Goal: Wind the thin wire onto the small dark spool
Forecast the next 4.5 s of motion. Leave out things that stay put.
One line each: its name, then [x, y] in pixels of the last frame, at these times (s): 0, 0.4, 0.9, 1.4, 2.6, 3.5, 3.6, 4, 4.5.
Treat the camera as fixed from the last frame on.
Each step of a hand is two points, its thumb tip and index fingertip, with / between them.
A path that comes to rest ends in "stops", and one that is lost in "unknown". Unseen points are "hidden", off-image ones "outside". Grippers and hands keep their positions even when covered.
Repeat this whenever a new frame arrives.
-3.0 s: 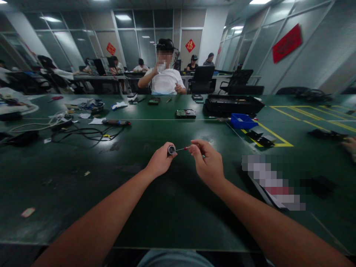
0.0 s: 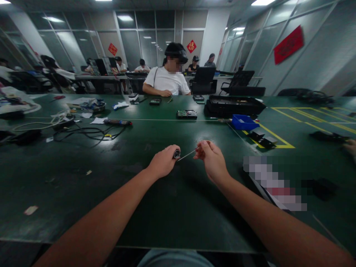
black cylinder with silver rim: [176, 154] [174, 153] [174, 153] [173, 153] [174, 154] [173, 153] [171, 151] stops
small red-handled screwdriver: [192, 153] [190, 150] [188, 151] [188, 151] [189, 151] [192, 155] [197, 149] [207, 168] [203, 165]
small dark round insert: [177, 154] [175, 153] [175, 153] [174, 153] [175, 154] [175, 163] stops
left hand: [177, 157]/[180, 154] [177, 156]/[178, 153] [175, 156]/[178, 153] [176, 156]/[177, 153] [176, 158]/[178, 155] [175, 155]/[176, 152] [174, 155]/[175, 151] stops
right hand: [202, 140]/[198, 145] [198, 145]/[194, 145] [193, 148]/[190, 147] [192, 149]/[189, 147] [195, 147]/[193, 147] [195, 147]/[193, 150] [193, 149]/[190, 149] [177, 163]/[176, 162] [173, 167]/[170, 163]

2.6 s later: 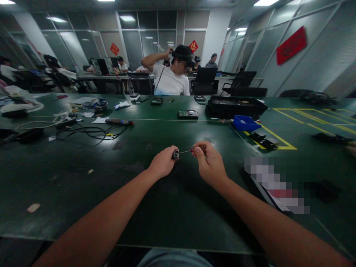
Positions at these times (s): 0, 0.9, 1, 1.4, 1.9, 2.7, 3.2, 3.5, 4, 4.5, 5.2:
black cylinder with silver rim: [175, 154] [174, 153] [172, 150] [170, 150] [171, 150] [168, 148] [175, 153] [178, 154] [175, 152] [172, 150] [172, 150]
small red-handled screwdriver: [190, 151] [194, 155] [198, 149] [208, 168] [204, 165] [196, 164] [190, 157] [191, 155] [191, 153] [191, 151] [187, 150]
small dark round insert: [176, 154] [176, 163] [176, 163] [175, 162] [174, 164] [177, 157] [179, 153] [179, 154] [175, 151] [173, 150] [173, 149]
left hand: [177, 158]/[179, 155] [176, 155]/[177, 152] [175, 154]/[176, 150] [173, 153]/[174, 149] [173, 154]/[174, 150] [171, 150]/[170, 147] [177, 156]/[180, 152] [179, 158]/[184, 152] [180, 155]/[180, 150] [178, 153]/[177, 149] [177, 154]/[177, 149]
right hand: [196, 147]/[194, 147] [197, 147]/[194, 150] [194, 149]/[191, 149] [178, 163]/[177, 162] [174, 167]/[171, 163] [168, 173]/[167, 171] [181, 155]/[179, 153] [182, 154]/[183, 149] [191, 152]/[185, 147] [195, 149]/[191, 143] [191, 151]/[186, 146]

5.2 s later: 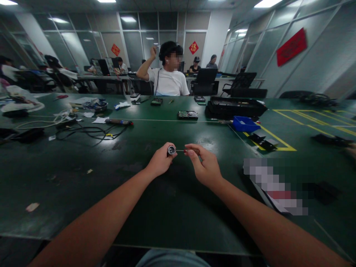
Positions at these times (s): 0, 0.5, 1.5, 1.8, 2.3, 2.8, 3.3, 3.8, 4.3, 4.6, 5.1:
right hand: [189, 151]/[185, 146] [194, 143]/[190, 144] [198, 143]/[193, 144] [201, 141]/[196, 143] [187, 149]/[193, 156] [190, 149]/[188, 147] [200, 141]/[196, 142] [192, 146]/[191, 147] [190, 151]/[187, 150] [197, 142]/[194, 144] [199, 140]/[196, 143]

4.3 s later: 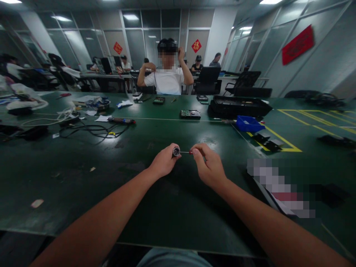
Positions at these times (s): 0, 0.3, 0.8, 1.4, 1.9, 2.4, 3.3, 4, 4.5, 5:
small dark round insert: [176, 152] [176, 151] [177, 152] [177, 162] [177, 162] [177, 164] [182, 155] [181, 156] [176, 151] [177, 151]
left hand: [180, 155]/[179, 152] [179, 155]/[178, 150] [180, 156]/[180, 152] [178, 156]/[180, 154] [175, 153]/[175, 149] [175, 152]/[175, 148] [183, 158]/[187, 155] [184, 159]/[186, 156] [181, 155]/[180, 150] [181, 155]/[181, 151]
right hand: [194, 151]/[191, 150] [201, 142]/[198, 144] [204, 140]/[201, 143] [198, 145]/[197, 148] [187, 155]/[186, 157] [177, 164]/[176, 164] [184, 156]/[185, 154] [186, 155]/[187, 152] [197, 149]/[194, 147] [196, 150]/[194, 145]

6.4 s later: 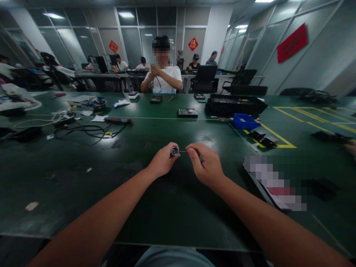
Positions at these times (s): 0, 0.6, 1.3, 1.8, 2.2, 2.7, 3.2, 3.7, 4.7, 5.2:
black cylinder with silver rim: [174, 151] [173, 151] [177, 156] [173, 150] [174, 150] [174, 151] [177, 155] [179, 157] [173, 151] [174, 151]
small red-handled screwdriver: [187, 151] [191, 146] [194, 149] [198, 144] [194, 151] [191, 158] [190, 157] [190, 154] [189, 147] [188, 149]
small dark round insert: [175, 151] [174, 151] [178, 156] [185, 167] [185, 167] [180, 157] [178, 155] [180, 156] [174, 151] [175, 151]
left hand: [178, 154]/[178, 150] [178, 154]/[178, 151] [177, 158]/[180, 155] [176, 153]/[177, 149] [176, 154]/[177, 150] [177, 155]/[178, 151] [182, 158]/[184, 155] [180, 161]/[185, 157] [179, 154]/[178, 149] [180, 154]/[179, 150]
right hand: [190, 151]/[186, 150] [204, 137]/[199, 140] [192, 145]/[191, 146] [192, 143]/[192, 147] [187, 167]/[186, 167] [183, 159]/[180, 157] [182, 156]/[178, 154] [182, 155]/[182, 151] [194, 148]/[190, 143] [192, 148]/[190, 143]

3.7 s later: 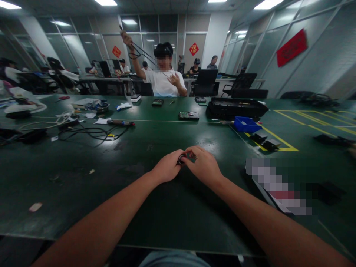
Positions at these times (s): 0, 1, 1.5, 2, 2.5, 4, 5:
black cylinder with silver rim: [181, 159] [175, 153] stops
small red-handled screwdriver: [192, 156] [191, 150] [190, 151] [190, 152] [190, 150] [189, 153] [192, 149]
small dark round insert: [182, 159] [176, 153] stops
left hand: [182, 163]/[187, 159] [181, 156]/[180, 152] stops
right hand: [184, 158]/[184, 154] [196, 150]/[193, 146] [195, 151]/[192, 146] [190, 153]/[190, 151] [197, 146]/[192, 145] [192, 155]/[187, 150] [200, 144]/[196, 145]

